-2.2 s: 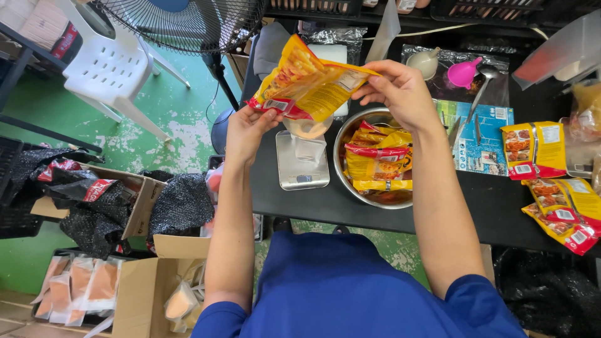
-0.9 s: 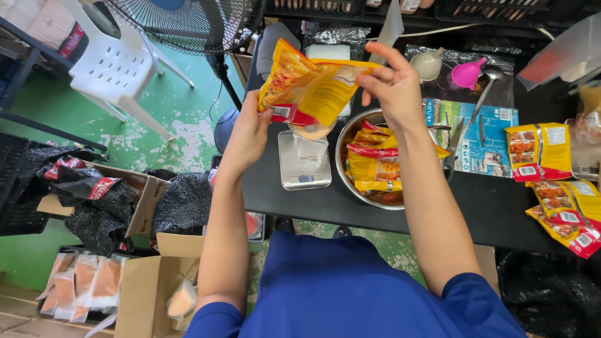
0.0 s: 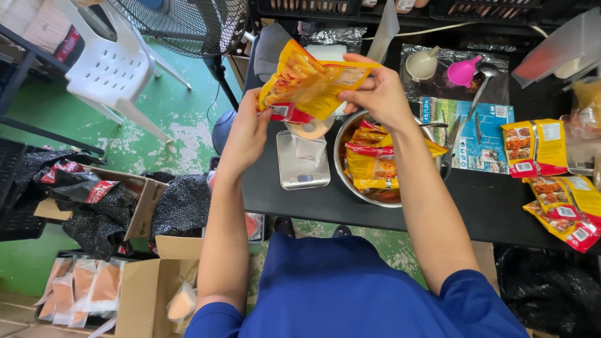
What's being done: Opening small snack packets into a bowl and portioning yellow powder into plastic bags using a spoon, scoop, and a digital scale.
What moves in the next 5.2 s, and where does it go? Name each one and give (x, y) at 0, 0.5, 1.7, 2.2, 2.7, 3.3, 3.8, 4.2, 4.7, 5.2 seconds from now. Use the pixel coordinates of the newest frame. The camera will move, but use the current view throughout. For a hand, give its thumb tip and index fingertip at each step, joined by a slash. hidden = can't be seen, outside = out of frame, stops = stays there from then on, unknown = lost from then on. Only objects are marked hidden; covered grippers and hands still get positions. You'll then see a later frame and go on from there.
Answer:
yellow and red seasoning packet: (310, 84) (311, 87) (339, 75) (491, 123) (513, 152) (502, 149) stops
left hand: (270, 108)/(271, 95) (267, 112)/(268, 98) (281, 94)/(271, 60) (440, 125)/(450, 102) (473, 177)/(478, 171) (436, 165)/(444, 155) (366, 158)/(356, 173) (328, 155)/(267, 124) (319, 148)/(277, 108) (319, 166)/(275, 143)
right hand: (340, 96)/(343, 57) (365, 80)/(361, 65) (370, 108)/(377, 96) (470, 160)/(474, 157) (474, 171)/(476, 172) (477, 175)/(491, 182) (400, 149)/(403, 131) (311, 165)/(316, 91) (308, 147)/(296, 96) (408, 106)/(417, 90)

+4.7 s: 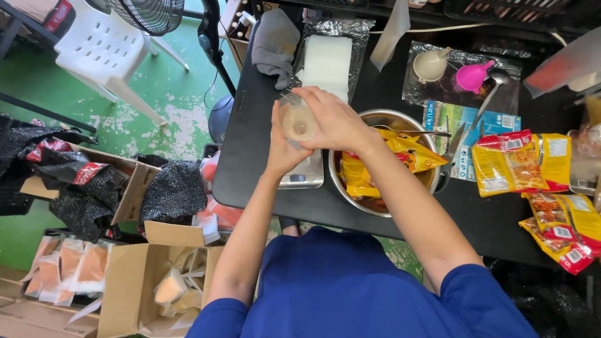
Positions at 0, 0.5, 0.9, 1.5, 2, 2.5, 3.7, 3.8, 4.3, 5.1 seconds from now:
yellow BBQ seasoning packet: (413, 153) (413, 153) (414, 155) (402, 161) (405, 161) (407, 172) (385, 152) (384, 152) (386, 151) (389, 150)
black-handled scissors: (448, 160) (444, 159) (440, 158) (443, 158) (448, 168) (468, 176) (436, 164) (437, 162) (433, 160) (454, 153)
left hand: (315, 147)/(273, 101) (314, 165)/(269, 139) (397, 157)/(402, 136) (393, 157)/(396, 154) (394, 156)/(388, 151) (415, 142)/(413, 144) (380, 143)/(382, 140) (377, 142)/(378, 138) (380, 145)/(381, 139) (380, 154)/(378, 147)
right hand: (302, 147)/(294, 91) (414, 109)/(424, 93) (427, 172)/(433, 169) (426, 178)/(426, 179) (437, 186)/(440, 192) (449, 185)/(452, 183) (428, 200)/(440, 175) (429, 198)/(441, 175) (424, 187)/(437, 174) (451, 179)/(459, 170)

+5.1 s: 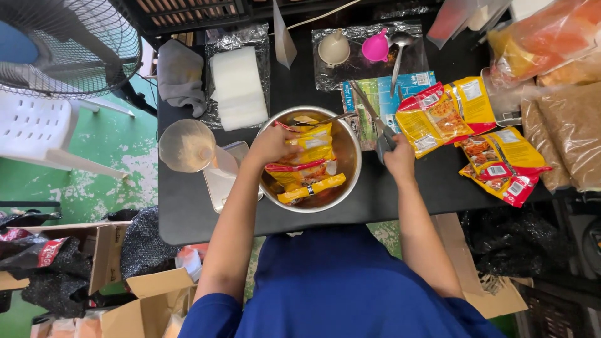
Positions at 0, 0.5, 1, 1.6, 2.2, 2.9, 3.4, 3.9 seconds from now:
yellow BBQ seasoning packet: (308, 146) (311, 144) (255, 108) (202, 96) stops
black-handled scissors: (379, 126) (365, 142) stops
left hand: (302, 151)/(300, 144) (295, 142)/(303, 134) (195, 109)/(188, 78) (165, 119)/(175, 121) (174, 121)/(183, 121) (207, 171)/(139, 120) (212, 170)/(140, 122) (224, 165)/(158, 130)
right hand: (387, 150)/(392, 139) (366, 116)/(358, 123) (276, 106)/(259, 117) (201, 98)/(214, 58) (195, 110)/(208, 53) (202, 102)/(218, 53) (203, 103)/(220, 53) (205, 104)/(224, 54)

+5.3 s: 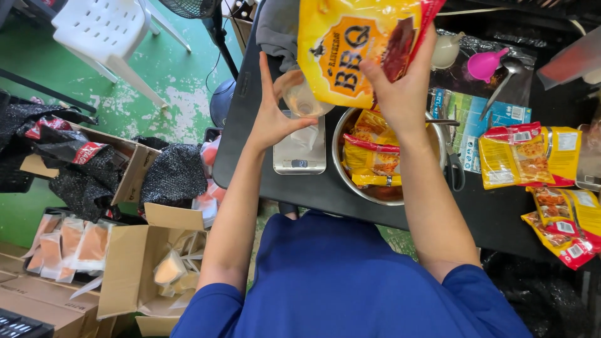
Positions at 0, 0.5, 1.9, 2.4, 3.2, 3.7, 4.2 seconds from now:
yellow BBQ seasoning packet: (362, 49) (332, 57) (385, 53) (389, 59) (390, 178) stops
yellow and red seasoning packet: (374, 172) (374, 172) (374, 172) (374, 172) (399, 168) (386, 149) (380, 153)
left hand: (317, 120)/(261, 55) (318, 120)/(264, 55) (318, 117)/(264, 52) (320, 129)/(265, 58) (386, 145)/(390, 145) (369, 149)/(367, 133) (371, 144)/(374, 134)
right hand: (362, 58)/(417, 13) (335, 80)/(382, 18) (406, 63)/(391, 62) (409, 66)/(383, 75) (407, 144)/(390, 158) (407, 90)/(403, 87) (331, 77)/(331, 73)

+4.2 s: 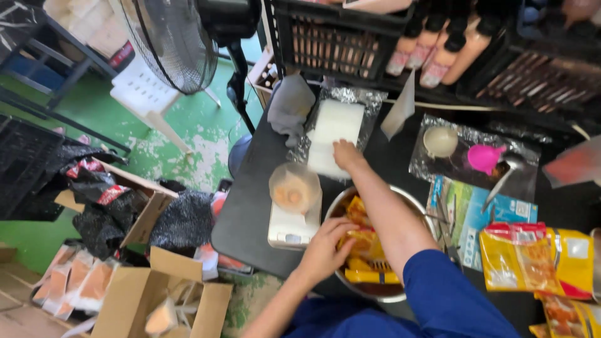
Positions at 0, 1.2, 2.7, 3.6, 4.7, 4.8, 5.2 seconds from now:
yellow and red seasoning packet: (364, 246) (384, 248) stops
clear plastic pouch: (329, 155) (342, 138) (432, 171) (428, 167) (440, 207) (438, 208) (432, 208)
left hand: (353, 238)/(357, 228) (338, 145)/(342, 144) (421, 187)/(425, 189) (438, 190)/(430, 188) (402, 182)/(405, 176) (399, 183)/(408, 183) (387, 182)/(399, 186)
right hand: (335, 152)/(336, 148) (346, 151)/(350, 139) (416, 186)/(410, 184) (421, 194)/(422, 193) (475, 238)/(483, 213) (473, 238)/(481, 215) (470, 239)/(475, 215)

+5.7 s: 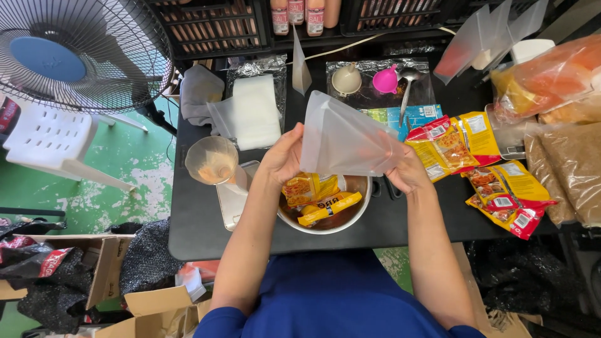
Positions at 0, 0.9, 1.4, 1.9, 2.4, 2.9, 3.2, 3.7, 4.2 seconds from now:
clear plastic pouch: (347, 138) (344, 139) (360, 138) (357, 144) (316, 162) (252, 231) (193, 227) (192, 203) (209, 193)
long metal spoon: hidden hidden hidden hidden (343, 147) (331, 122) (327, 117) (272, 187) (277, 181)
left hand: (301, 126)/(315, 128) (299, 128)/(297, 123) (316, 123)/(303, 117) (382, 163)/(390, 117) (334, 180)/(300, 134) (281, 238)/(224, 219) (217, 228)/(174, 215) (208, 217)/(169, 182) (220, 214)/(186, 170)
right hand: (384, 149)/(380, 129) (375, 152)/(376, 135) (391, 155)/(395, 133) (428, 137)/(421, 127) (358, 136)/(357, 130) (342, 118)/(337, 118) (365, 83)/(364, 84) (235, 149)/(239, 147) (239, 139)/(240, 139)

